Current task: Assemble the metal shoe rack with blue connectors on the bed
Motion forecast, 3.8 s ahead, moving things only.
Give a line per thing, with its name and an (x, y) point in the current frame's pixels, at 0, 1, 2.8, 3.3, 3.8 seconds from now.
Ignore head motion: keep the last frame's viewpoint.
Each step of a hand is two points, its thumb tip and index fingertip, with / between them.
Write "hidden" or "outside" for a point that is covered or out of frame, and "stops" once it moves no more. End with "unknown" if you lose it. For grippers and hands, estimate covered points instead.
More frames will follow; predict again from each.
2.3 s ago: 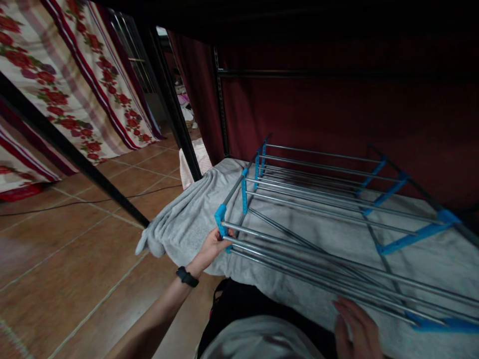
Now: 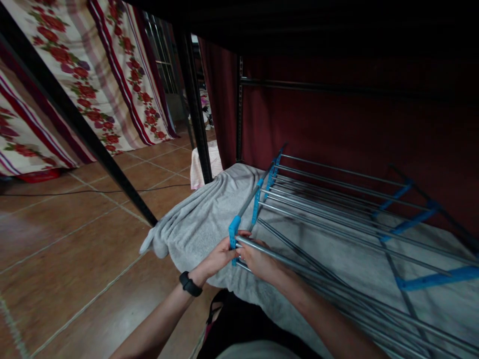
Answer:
metal shoe rack with blue connectors: (326, 229) (326, 230) (322, 224) (324, 225) (345, 230)
right hand: (239, 250)/(234, 248) (239, 252)/(235, 252) outside outside unknown

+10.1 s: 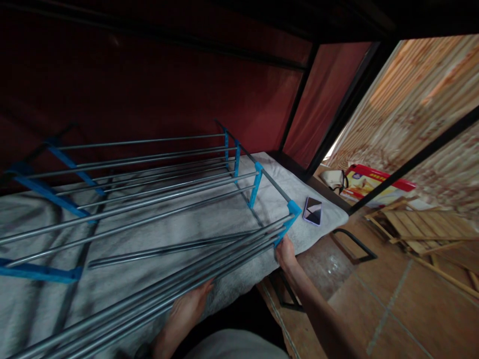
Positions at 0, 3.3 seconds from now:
metal shoe rack with blue connectors: (172, 205) (166, 218)
left hand: (205, 288)/(216, 278) outside/(22, 334)

